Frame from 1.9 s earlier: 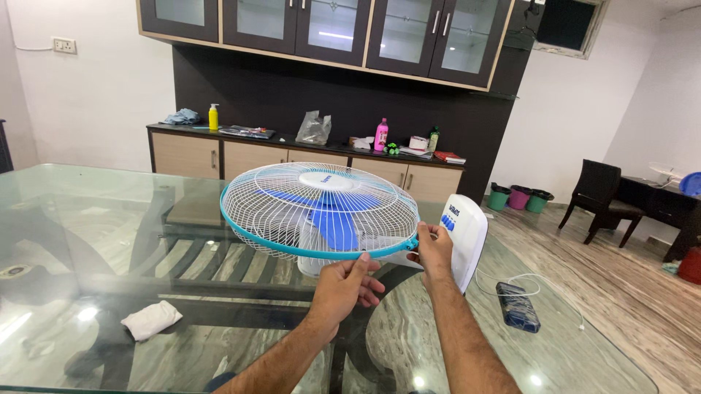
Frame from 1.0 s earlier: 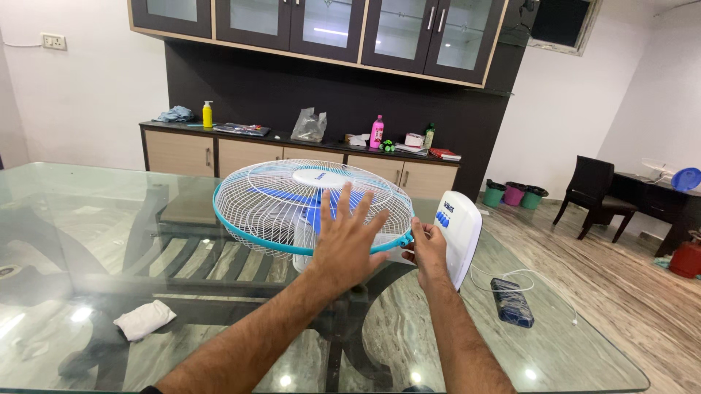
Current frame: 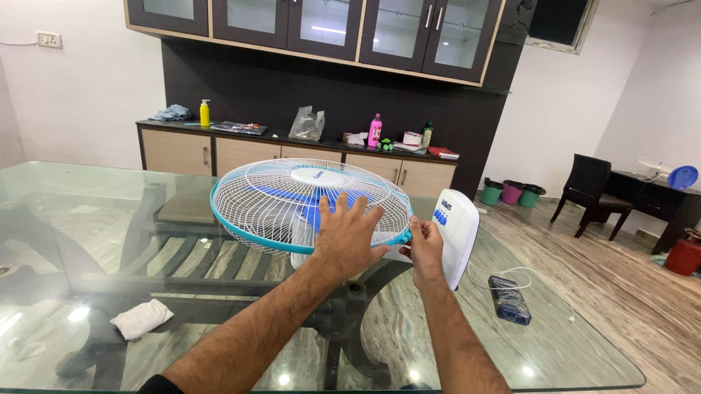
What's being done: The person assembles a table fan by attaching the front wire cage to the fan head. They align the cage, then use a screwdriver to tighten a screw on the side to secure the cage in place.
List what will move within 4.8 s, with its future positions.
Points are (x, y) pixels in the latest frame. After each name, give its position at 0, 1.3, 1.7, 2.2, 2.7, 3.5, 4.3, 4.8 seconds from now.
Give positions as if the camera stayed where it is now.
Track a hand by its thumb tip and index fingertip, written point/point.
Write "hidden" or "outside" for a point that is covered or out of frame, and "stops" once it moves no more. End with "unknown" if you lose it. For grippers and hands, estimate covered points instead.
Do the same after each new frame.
green-handled screwdriver: hidden hidden hidden hidden hidden (432, 248) (433, 236) (474, 237)
right hand: (414, 217)/(411, 226) (423, 241)/(418, 240) (407, 270)/(406, 273) (355, 288)/(353, 274) (332, 287)/(335, 271) (450, 241)/(438, 244) (456, 231)/(441, 234) (456, 228)/(481, 229)

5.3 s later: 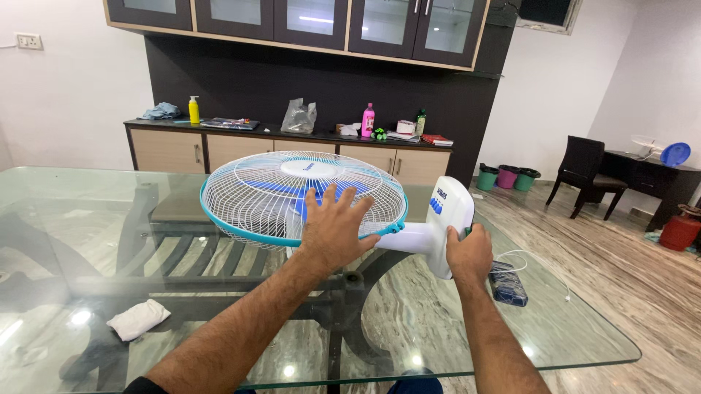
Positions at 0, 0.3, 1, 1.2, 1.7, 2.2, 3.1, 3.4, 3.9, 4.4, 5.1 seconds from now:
green-handled screwdriver: (467, 232) (468, 238) (473, 251) (443, 251) (398, 252) (388, 258) (380, 255) (380, 258) (381, 259) (407, 249) (403, 233)
left hand: (377, 242)/(368, 200) (365, 243)/(359, 202) (326, 248)/(331, 205) (326, 249)/(330, 205) (327, 250)/(332, 203) (328, 249)/(333, 203) (327, 245)/(332, 198) (337, 246)/(347, 208) (354, 247)/(357, 231) stops
right hand: (448, 230)/(470, 231) (449, 234)/(471, 235) (441, 245)/(476, 241) (433, 243)/(433, 234) (383, 244)/(379, 243) (376, 234)/(368, 246) (374, 228)/(370, 238) (376, 228)/(371, 240) (378, 231)/(372, 242) (433, 228)/(407, 237) (423, 220)/(407, 234)

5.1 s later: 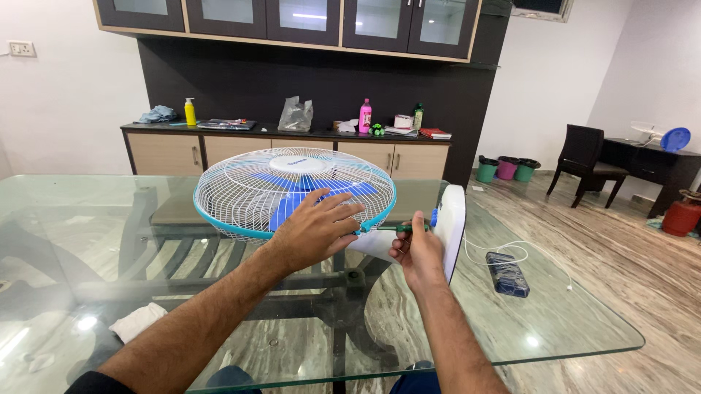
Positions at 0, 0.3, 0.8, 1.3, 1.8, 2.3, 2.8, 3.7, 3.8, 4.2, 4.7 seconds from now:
green-handled screwdriver: (401, 228) (396, 226) (394, 225) (412, 220) (398, 235) (396, 237) (379, 251) stops
right hand: (420, 214)/(405, 228) (411, 210)/(396, 224) (412, 209)/(397, 218) (420, 197)/(410, 205) (380, 210)/(381, 225) (383, 210)/(378, 231) (369, 221)/(368, 243) stops

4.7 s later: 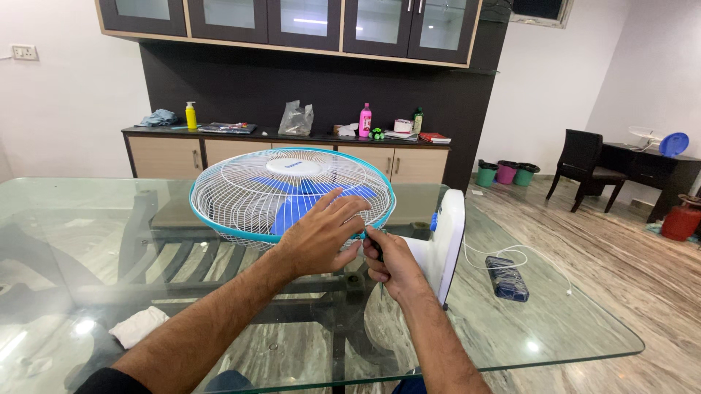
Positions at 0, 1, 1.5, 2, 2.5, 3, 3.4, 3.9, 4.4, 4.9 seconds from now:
teal plastic cage ring: (292, 196) (312, 222) (305, 231) (312, 220) (298, 226) (300, 207) (294, 199) (305, 176) (299, 193) (299, 196)
green-handled screwdriver: (378, 253) (381, 251) (391, 255) (391, 265) (388, 272) (390, 237) (387, 237) (396, 240) (396, 245) (395, 248)
left hand: (357, 246)/(357, 227) (216, 178)/(201, 195) (196, 231)/(176, 248) (220, 233)/(231, 237) (196, 236)/(202, 237) (198, 217)/(201, 222) (195, 199)/(202, 201) (209, 187)/(213, 195) (205, 198)/(208, 203) (213, 197)/(198, 191)
right hand: (372, 226)/(370, 244) (378, 226)/(376, 243) (389, 227)/(385, 243) (394, 238)/(386, 255) (389, 246)/(381, 263) (386, 207)/(385, 225) (384, 210)/(382, 228) (391, 212)/(390, 230) (383, 214)/(384, 234) (381, 217)/(382, 235)

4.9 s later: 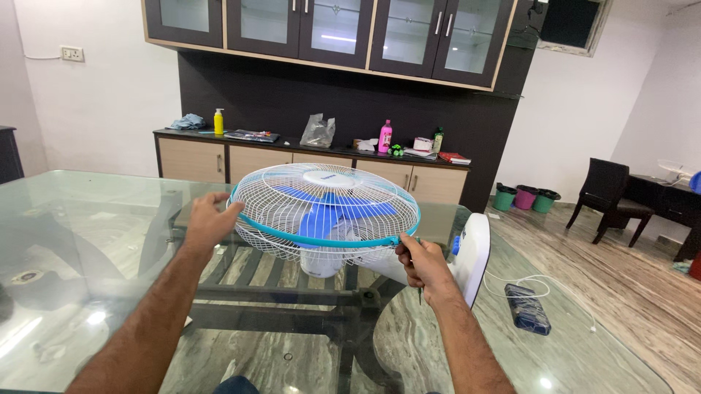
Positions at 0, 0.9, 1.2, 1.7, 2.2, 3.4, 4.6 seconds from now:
green-handled screwdriver: (416, 267) (365, 196) (355, 198) (325, 205) (319, 209) (308, 206) (300, 203)
left hand: (242, 203)/(227, 196) (234, 190)/(237, 198) (237, 197)/(238, 203) (236, 201)/(242, 205) (240, 203)/(242, 208) stops
right hand: (404, 234)/(403, 252) (341, 213)/(359, 194) (327, 215)/(353, 194) (302, 238)/(317, 196) (316, 237)/(310, 201) (316, 227)/(303, 201) (318, 220)/(309, 188)

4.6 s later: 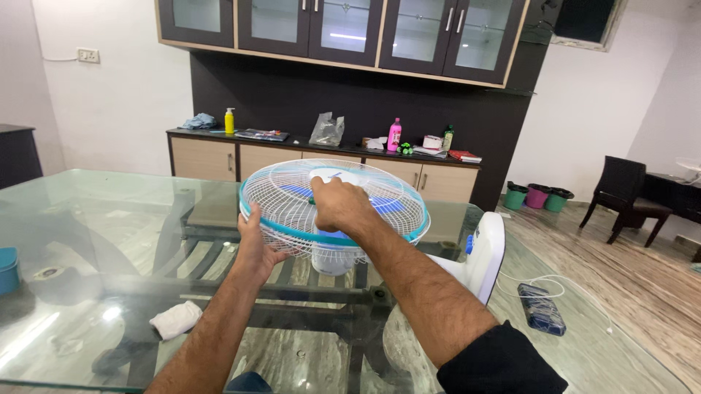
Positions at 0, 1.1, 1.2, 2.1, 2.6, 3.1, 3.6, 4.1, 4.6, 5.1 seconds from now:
green-handled screwdriver: (313, 200) (322, 198) (322, 198) (348, 176) (443, 247) (439, 251) (437, 246) (436, 249) stops
left hand: (254, 202)/(255, 205) (253, 198)/(237, 202) (252, 199)/(236, 201) (250, 203)/(233, 206) (255, 208)/(239, 204) (258, 216)/(248, 197) (248, 207)/(238, 203) (245, 207)/(240, 202) (241, 207)/(242, 204) (242, 207)/(254, 206)
right hand: (331, 218)/(322, 186) (338, 219)/(334, 200) (337, 220)/(334, 199) (339, 195)/(347, 180) (426, 232)/(424, 254) (421, 231)/(419, 248) stops

